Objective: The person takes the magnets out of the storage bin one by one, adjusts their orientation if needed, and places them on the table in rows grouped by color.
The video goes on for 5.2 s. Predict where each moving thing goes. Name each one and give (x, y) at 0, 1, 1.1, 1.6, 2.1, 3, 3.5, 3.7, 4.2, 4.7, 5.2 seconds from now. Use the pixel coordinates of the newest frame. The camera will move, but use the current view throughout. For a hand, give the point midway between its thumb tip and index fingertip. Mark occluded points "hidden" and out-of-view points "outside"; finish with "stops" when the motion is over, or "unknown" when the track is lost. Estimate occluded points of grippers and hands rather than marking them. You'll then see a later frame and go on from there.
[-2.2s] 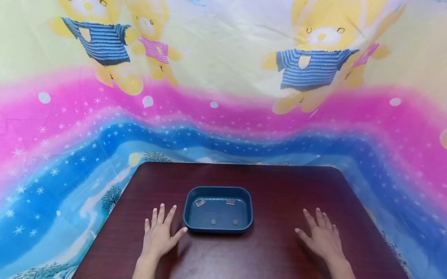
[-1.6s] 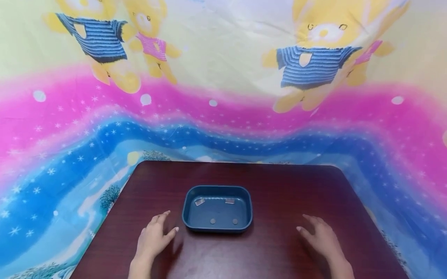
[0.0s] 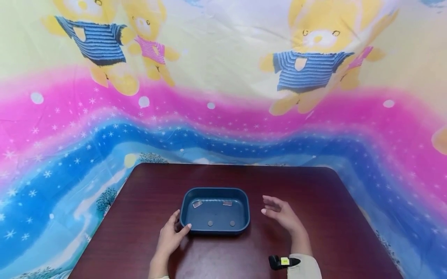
right hand: (265, 204) (244, 201) (241, 201) (229, 200) (228, 205) (230, 210) (229, 210) (226, 207) (224, 206) (222, 209) (222, 211)

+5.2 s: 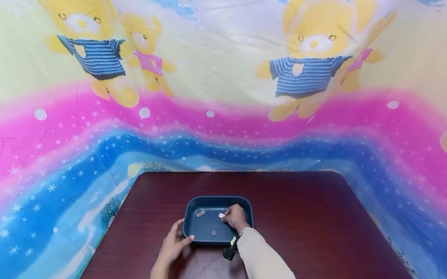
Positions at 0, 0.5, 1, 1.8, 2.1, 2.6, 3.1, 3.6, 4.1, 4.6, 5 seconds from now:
rectangular silver magnet: (222, 215) (221, 215) (217, 211) (225, 205) (234, 203) (249, 201) (259, 199) (260, 206) (261, 206) (265, 208) (266, 207)
right hand: (225, 219) (224, 219) (220, 213) (229, 207) (238, 205) (253, 202) (264, 201) (265, 207) (268, 208) stops

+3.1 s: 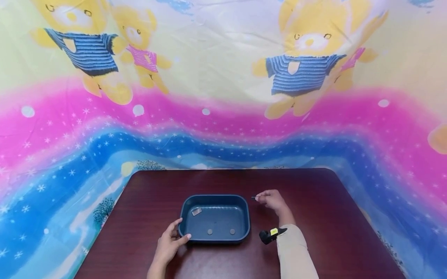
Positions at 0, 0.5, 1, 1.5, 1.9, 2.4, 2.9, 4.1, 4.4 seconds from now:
rectangular silver magnet: (255, 197) (255, 203) (257, 203) (261, 205) stops
right hand: (259, 199) (261, 204) (263, 205) (265, 205) (265, 205) (257, 204) (247, 202) (212, 205) (207, 207)

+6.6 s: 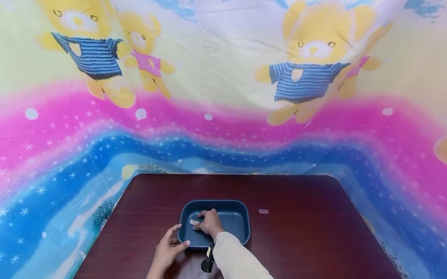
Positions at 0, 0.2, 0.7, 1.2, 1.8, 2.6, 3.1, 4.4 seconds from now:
rectangular silver magnet: (194, 222) (195, 222) (197, 222) (195, 219) (199, 215) (219, 208) (238, 207) (274, 211)
right hand: (197, 224) (198, 223) (201, 226) (200, 220) (203, 217) (225, 210) (244, 209) (281, 214)

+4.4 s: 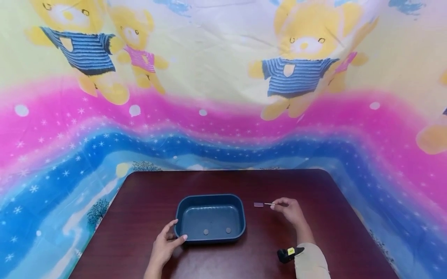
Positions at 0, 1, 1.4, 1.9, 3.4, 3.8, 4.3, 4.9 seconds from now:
rectangular silver magnet: (269, 204) (281, 205) (285, 205) (289, 205) hidden hidden (288, 206) (288, 206)
right hand: (275, 206) (287, 207) (292, 206) (295, 208) (277, 199) (264, 202) (247, 202) (229, 212)

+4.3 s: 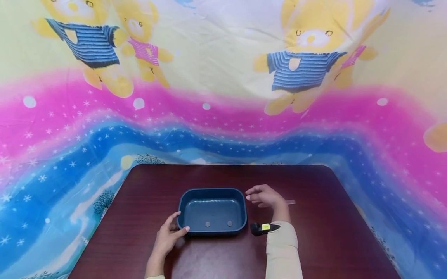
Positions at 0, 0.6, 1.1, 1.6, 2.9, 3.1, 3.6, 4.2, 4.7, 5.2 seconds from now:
round gray magnet: (229, 223) (229, 223) hidden hidden (219, 208) (219, 210) (220, 210) (220, 211) (220, 212) (222, 208)
right hand: (249, 197) (231, 206) (222, 217) (218, 215) (219, 206) (219, 208) (221, 210) (221, 210) (220, 212) (222, 207)

